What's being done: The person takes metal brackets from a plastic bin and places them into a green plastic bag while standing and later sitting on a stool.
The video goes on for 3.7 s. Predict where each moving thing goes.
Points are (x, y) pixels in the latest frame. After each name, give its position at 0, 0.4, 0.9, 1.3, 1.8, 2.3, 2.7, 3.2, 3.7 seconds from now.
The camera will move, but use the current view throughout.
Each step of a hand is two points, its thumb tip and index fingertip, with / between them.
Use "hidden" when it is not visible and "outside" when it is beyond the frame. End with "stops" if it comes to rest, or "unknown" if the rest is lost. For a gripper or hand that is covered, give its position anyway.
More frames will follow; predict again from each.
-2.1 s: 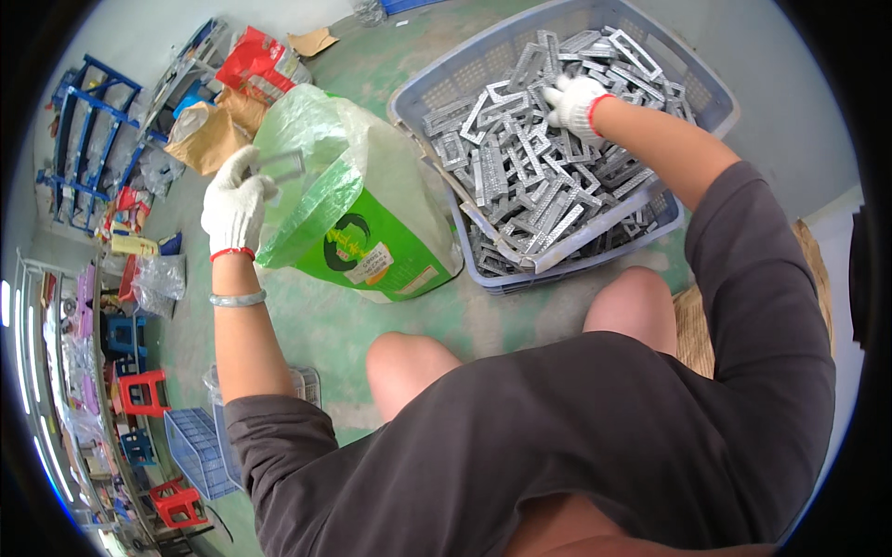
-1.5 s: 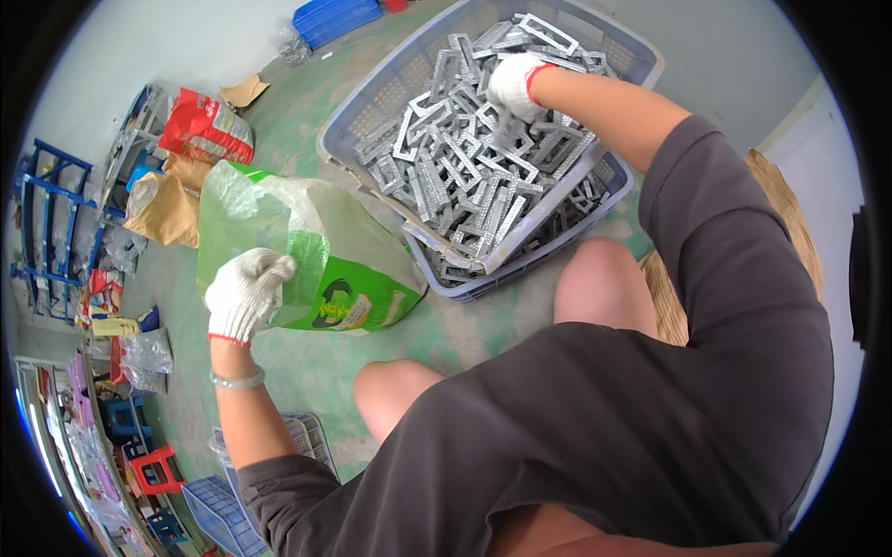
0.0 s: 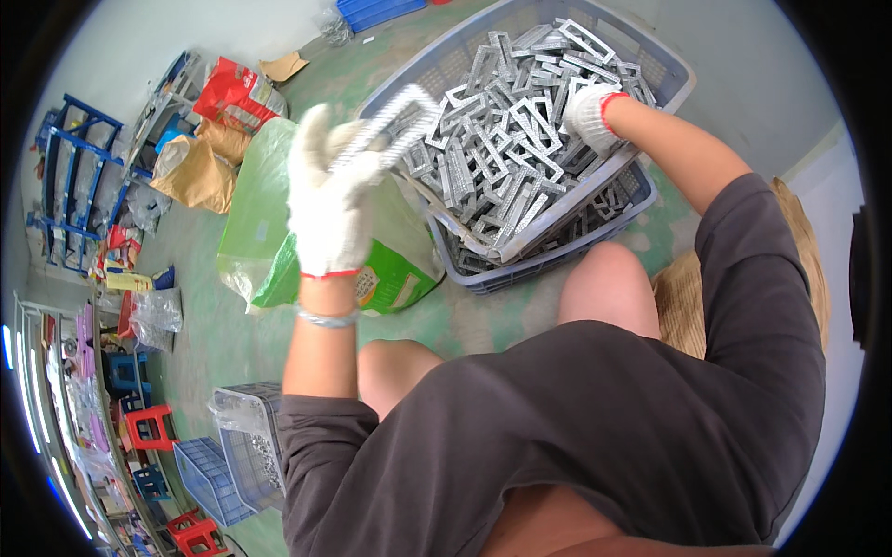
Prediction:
green plastic bag: (314, 230) (332, 223) (298, 238) stops
rectangular metal bracket: hidden (539, 93) (476, 120) (472, 120) (448, 108) (287, 176) hidden hidden hidden
rectangular metal bracket: hidden hidden hidden hidden hidden hidden hidden (496, 182) (479, 148)
rectangular metal bracket: hidden hidden hidden hidden hidden hidden hidden (498, 150) (482, 111)
left hand: (367, 160)/(322, 114) (286, 197)/(273, 186) (429, 87)/(456, 97) (412, 97)/(457, 116) (381, 96)/(440, 118) (245, 167)/(281, 184) (296, 178)/(294, 178) (431, 172)/(439, 181) (473, 160)/(487, 164)
right hand: (610, 150)/(593, 137) (577, 104)/(554, 88) (519, 93)/(497, 84) (527, 102)/(491, 79) (488, 90)/(497, 115) (560, 201)/(530, 176) (547, 195)/(530, 181) (536, 144)/(534, 129) (520, 103)/(528, 95)

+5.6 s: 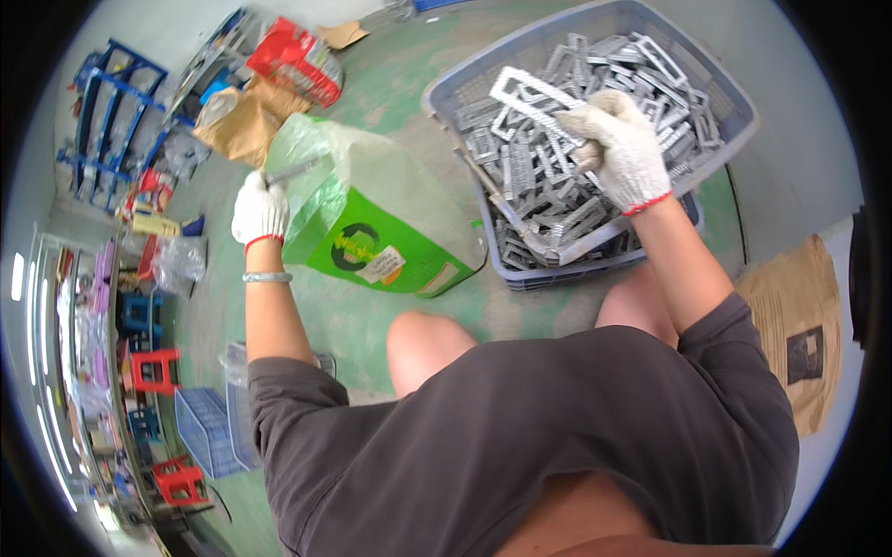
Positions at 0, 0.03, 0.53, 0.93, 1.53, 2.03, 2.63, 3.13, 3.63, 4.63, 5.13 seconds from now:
green plastic bag: (369, 212) (369, 212) (369, 212) (369, 212) (382, 236) (370, 253) (370, 253) (370, 253) (391, 246) (367, 188) (321, 19)
rectangular metal bracket: (541, 104) (536, 105) (498, 148) (433, 144) hidden hidden hidden hidden hidden hidden hidden
rectangular metal bracket: hidden hidden hidden hidden hidden hidden hidden hidden (615, 177) (622, 150) outside
left hand: (280, 177)/(269, 175) (288, 182)/(276, 175) (456, 121)/(493, 137) (400, 155)/(405, 132) (354, 255)/(331, 221) (307, 299)/(277, 294) (371, 194)/(375, 185) (313, 209)/(314, 252) (324, 272)/(336, 275) (414, 177)/(379, 216) outside
right hand: (566, 112)/(584, 108) (564, 113)/(580, 109) (558, 153)/(560, 136) (598, 175)/(589, 139) (565, 169)/(582, 146) (589, 171)/(598, 168) (610, 182)/(618, 174) (586, 182)/(598, 181) (618, 171)/(621, 165) (628, 150)/(603, 134) outside

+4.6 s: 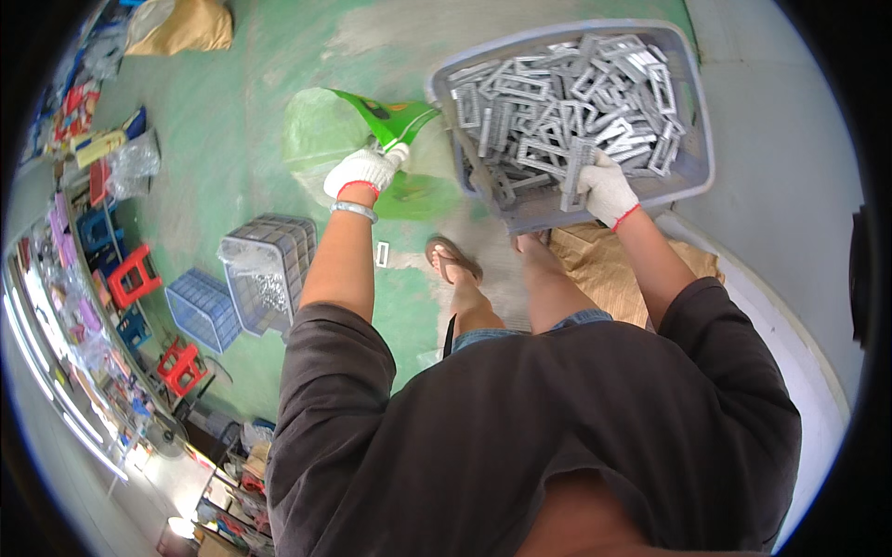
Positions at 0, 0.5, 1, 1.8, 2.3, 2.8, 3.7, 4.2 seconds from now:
green plastic bag: (365, 146) (435, 85) stops
rectangular metal bracket: hidden (597, 154) (667, 170) (613, 220) (353, 164) hidden hidden hidden
rectangular metal bracket: (576, 174) (639, 177) (736, 215) (689, 208) (600, 177) (551, 194) (556, 145) (429, 144)
left hand: (409, 147)/(374, 162) (590, 159)/(587, 159) (638, 176)/(644, 167) (593, 311)/(566, 157) (367, 178)/(353, 160) (500, 128)/(516, 120) (531, 154)/(498, 97) (419, 154)/(383, 126)
right hand: (578, 180)/(568, 150) (635, 184)/(623, 139) (731, 225)/(706, 144) (681, 203)/(662, 125) (602, 179)/(581, 142) (560, 218)/(532, 149) (595, 153)/(590, 95) (596, 144)/(595, 123)

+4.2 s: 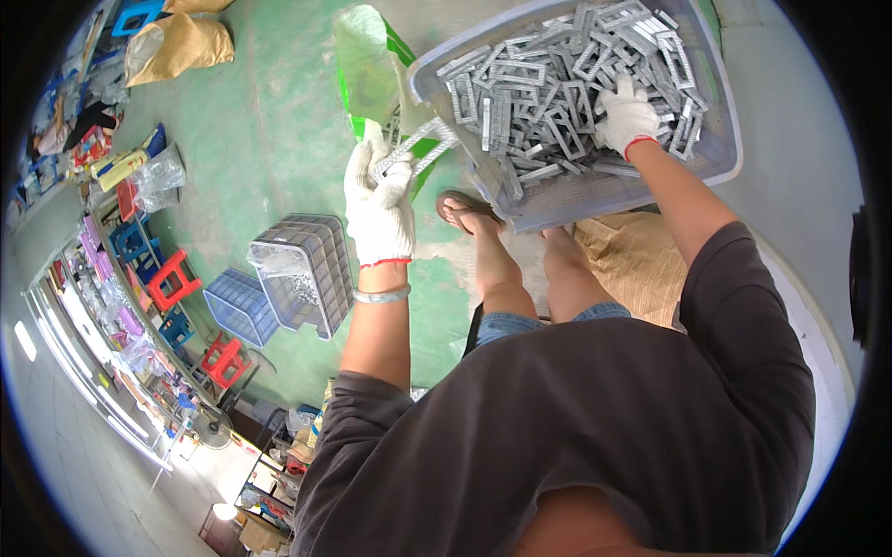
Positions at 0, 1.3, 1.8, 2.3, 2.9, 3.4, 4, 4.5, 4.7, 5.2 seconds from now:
green plastic bag: (379, 86) (379, 86) (379, 86) (379, 86) (379, 86) (392, 109) (419, 126) stops
rectangular metal bracket: hidden hidden (565, 154) (555, 140) (366, 117) (372, 93) hidden hidden hidden hidden
rectangular metal bracket: hidden hidden hidden hidden hidden (583, 136) (516, 123) (506, 134) (505, 135) (495, 149)
left hand: (401, 168)/(366, 140) (490, 165)/(477, 148) (542, 131)/(567, 155) (534, 165)/(535, 137) (367, 128)/(364, 127) (374, 106)/(359, 113) (458, 88)/(490, 117) (457, 94)/(500, 120) (463, 130)/(489, 114) (477, 183)/(474, 133)
right hand: (609, 127)/(607, 104) (633, 123)/(627, 117) (601, 157)/(596, 142) (632, 118)/(625, 100) (638, 122)/(638, 115) (599, 158)/(600, 134) (541, 155)/(536, 153) (540, 170)/(526, 130) (549, 163)/(530, 106) (528, 159)/(520, 117)

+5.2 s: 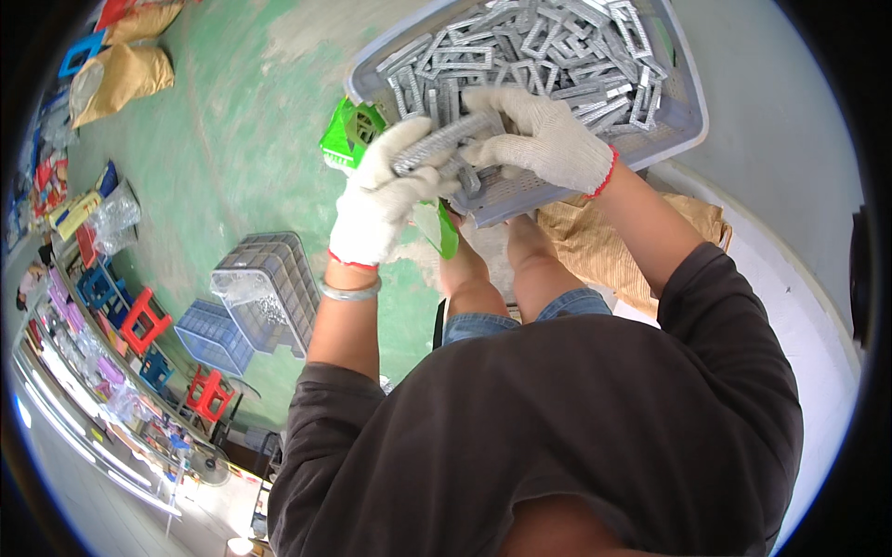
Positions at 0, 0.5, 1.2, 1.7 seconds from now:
green plastic bag: (360, 142) (370, 156) (326, 165) (340, 156)
rectangular metal bracket: (447, 142) (454, 198) hidden hidden
left hand: (431, 181)/(423, 127) (396, 171)/(388, 187) (281, 178)/(282, 177) (358, 194)/(358, 203)
right hand: (486, 149)/(472, 104) (463, 205)/(469, 186) (372, 210)/(399, 167) (391, 155)/(401, 147)

